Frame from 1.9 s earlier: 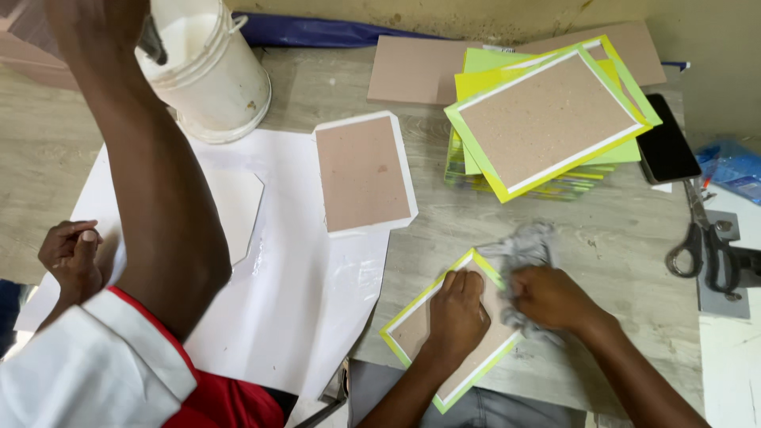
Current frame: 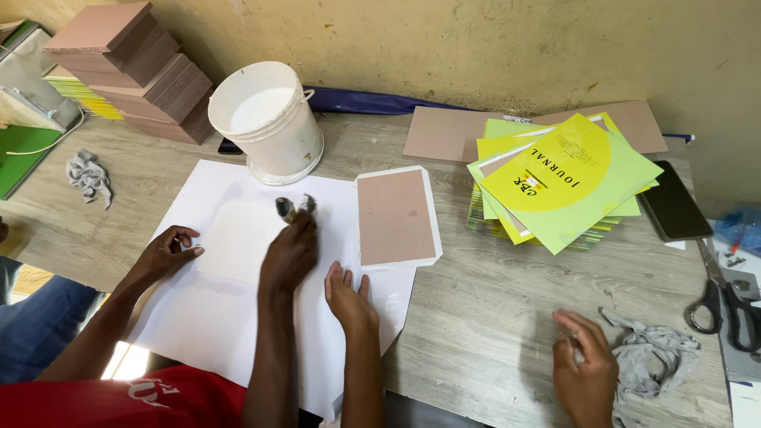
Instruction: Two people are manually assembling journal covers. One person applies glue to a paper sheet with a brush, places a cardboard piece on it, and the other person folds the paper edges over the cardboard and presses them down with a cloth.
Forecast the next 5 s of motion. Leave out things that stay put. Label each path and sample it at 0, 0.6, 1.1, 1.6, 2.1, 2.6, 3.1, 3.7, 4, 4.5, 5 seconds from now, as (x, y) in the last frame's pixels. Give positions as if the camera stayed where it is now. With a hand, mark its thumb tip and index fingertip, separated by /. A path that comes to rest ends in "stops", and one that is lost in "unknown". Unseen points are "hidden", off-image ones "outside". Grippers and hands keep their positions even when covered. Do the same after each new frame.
yellow-green journal cover with cardboard backing: (396, 218) (409, 217) (438, 292) (507, 399) (505, 362) (500, 379) (501, 381) (498, 388) (502, 389) (499, 388) (506, 389)
grey cloth rag: (648, 354) (648, 354) (648, 354) (648, 354) (648, 354) (648, 354) (669, 315) (594, 318) (555, 315) (549, 318) (506, 295)
left hand: (291, 270)/(293, 257) (201, 252)/(202, 247) (389, 306)/(398, 290) (474, 340)/(500, 340) (465, 309)/(479, 293) (523, 353)/(548, 331) (517, 352)/(538, 343) (513, 357)/(525, 331) (514, 353)/(525, 335) (513, 348)/(511, 323) (512, 346)/(491, 318)
right hand: (564, 344)/(558, 316) (556, 374)/(538, 359) (559, 381)/(548, 369) (544, 391)/(547, 356) (539, 343)/(558, 317) (590, 391)/(611, 365) (605, 309)/(617, 294) (572, 361)/(568, 363) (565, 362)/(565, 376) (557, 363)/(543, 353) (523, 336)/(517, 343)

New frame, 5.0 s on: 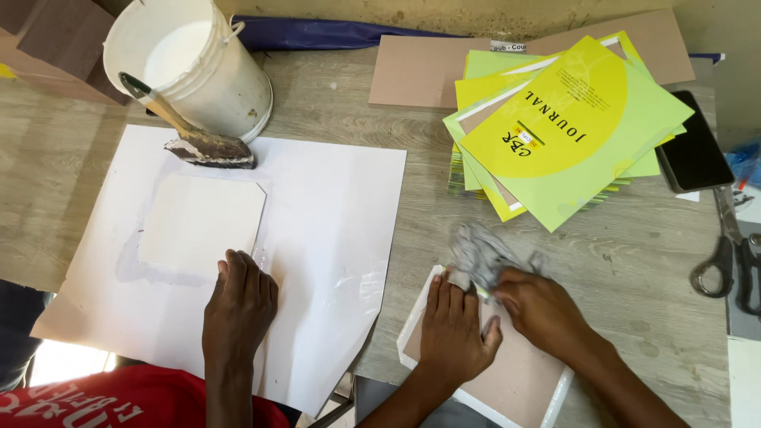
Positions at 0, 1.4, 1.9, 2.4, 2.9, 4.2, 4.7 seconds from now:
yellow-green journal cover with cardboard backing: (490, 354) (489, 360) (513, 345) (501, 372) (500, 360) stops
grey cloth rag: (490, 258) (649, 303) (649, 303) (649, 303) (649, 303) (539, 286) (609, 281)
left hand: (496, 319)/(473, 289) (473, 317)/(469, 306) (462, 341)/(423, 308) (455, 338)/(476, 334) (459, 302)/(460, 282) (501, 335)/(504, 317) (505, 333)/(510, 301)
right hand: (509, 301)/(501, 309) (521, 300)/(526, 281) (536, 279)/(533, 295) (536, 350)/(537, 331) (530, 342)/(540, 310) (563, 332)/(557, 338) (637, 318)/(625, 325)

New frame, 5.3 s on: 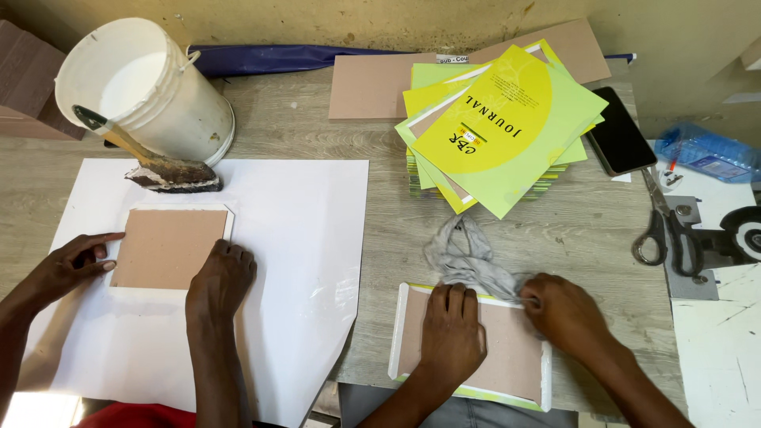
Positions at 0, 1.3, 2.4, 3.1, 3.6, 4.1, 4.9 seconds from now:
yellow-green journal cover with cardboard backing: (472, 346) (477, 353) (470, 352) (471, 358) (475, 362) (474, 357) (542, 421)
grey cloth rag: (472, 260) (570, 265) (468, 249) (425, 246) (565, 298) (629, 318) (629, 318)
left hand: (474, 320)/(471, 291) (525, 358)/(480, 299) (496, 333)/(451, 290) (456, 321)/(448, 317) (449, 326)/(447, 326) (424, 318)/(407, 295) (491, 364)/(496, 351)
right hand: (532, 305)/(525, 308) (540, 322)/(532, 318) (512, 323)/(498, 311) (432, 292)/(412, 296) (612, 298)/(619, 295) (429, 294)/(425, 299) (497, 353)/(492, 366)

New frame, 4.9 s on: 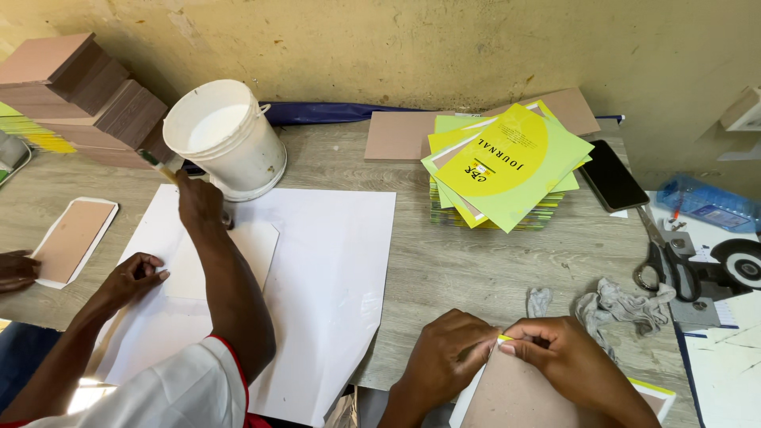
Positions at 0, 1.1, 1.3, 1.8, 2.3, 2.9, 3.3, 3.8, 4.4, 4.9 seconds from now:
yellow-green journal cover with cardboard backing: (541, 398) (492, 356) (493, 379) (480, 387) (475, 393) (473, 385) (460, 346) (460, 347) (473, 340) (467, 351)
left hand: (495, 344)/(500, 334) (442, 334)/(439, 353) (489, 357)/(487, 357) (500, 363)/(484, 368) (488, 356)/(482, 362) (473, 320)/(460, 339) (414, 290)/(412, 307) (419, 285)/(409, 303) (449, 294)/(438, 265) (454, 303)/(469, 273)
right hand: (502, 344)/(498, 357) (570, 317)/(554, 323) (513, 374)/(508, 326) (501, 357)/(504, 361) (504, 347)/(508, 354) (497, 355)/(481, 320) (544, 319)/(516, 332) (511, 295)/(522, 328) (509, 280)/(497, 271) (495, 314)/(492, 284)

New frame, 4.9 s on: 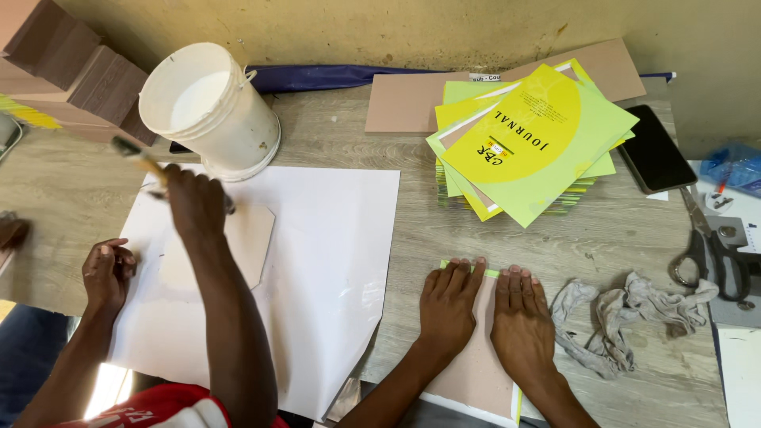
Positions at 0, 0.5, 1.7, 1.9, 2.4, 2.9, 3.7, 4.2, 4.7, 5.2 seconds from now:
yellow-green journal cover with cardboard backing: (476, 345) (456, 349) (454, 349) (453, 347) (454, 355) (459, 352) (469, 357) (479, 366) (477, 368) (448, 333)
grey cloth rag: (630, 314) (630, 314) (579, 279) (577, 270) (589, 288) (624, 287) (617, 308) stops
left hand: (463, 293)/(481, 261) (455, 308)/(485, 291) (445, 306)/(462, 308) (446, 307)/(464, 307) (445, 303)/(460, 308) (424, 334)/(431, 305) (429, 310)/(443, 304) (428, 330)/(439, 327) (426, 334)/(434, 345) (384, 315)/(390, 307)
right hand: (508, 303)/(506, 271) (562, 305)/(557, 278) (524, 315)/(516, 328) (489, 286)/(481, 293) (547, 345)/(536, 347) (576, 349)/(610, 320) (545, 316)/(521, 312) (540, 320)/(530, 341) (543, 315)/(527, 341) (533, 356)/(499, 345)

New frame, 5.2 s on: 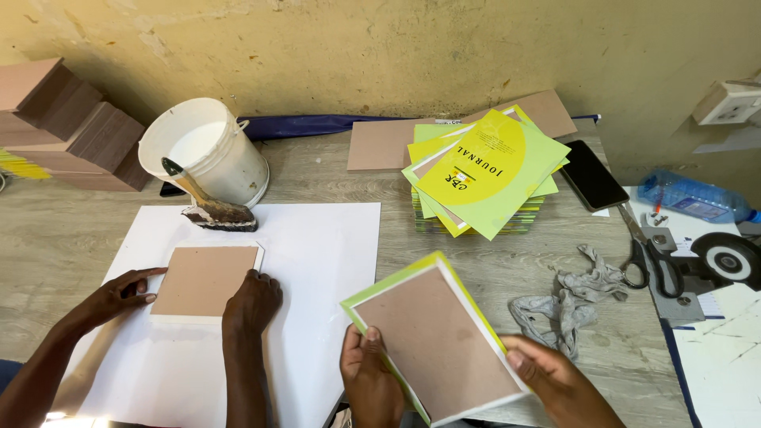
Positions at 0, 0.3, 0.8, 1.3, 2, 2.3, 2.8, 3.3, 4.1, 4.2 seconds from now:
yellow-green journal cover with cardboard backing: (435, 341) (447, 331) (494, 413) (488, 422) (469, 407) (463, 392) (492, 395) (504, 418) (504, 425) (503, 427)
left hand: (376, 329)/(381, 322) (391, 332)/(348, 305) (489, 394)/(485, 384) (497, 391)/(498, 402) (447, 358)/(434, 372) (418, 322)/(404, 354) (429, 334)/(444, 362) (491, 389)/(480, 391) (501, 383)/(505, 379) (501, 381)/(502, 382)
right hand: (511, 352)/(481, 350) (518, 371)/(506, 385) (505, 386)/(499, 372) (504, 390)/(505, 392) (516, 382)/(504, 345) (519, 391)/(506, 383) (536, 367)/(522, 378) (510, 373)/(501, 388) (505, 385)/(502, 402) (501, 385)/(499, 404)

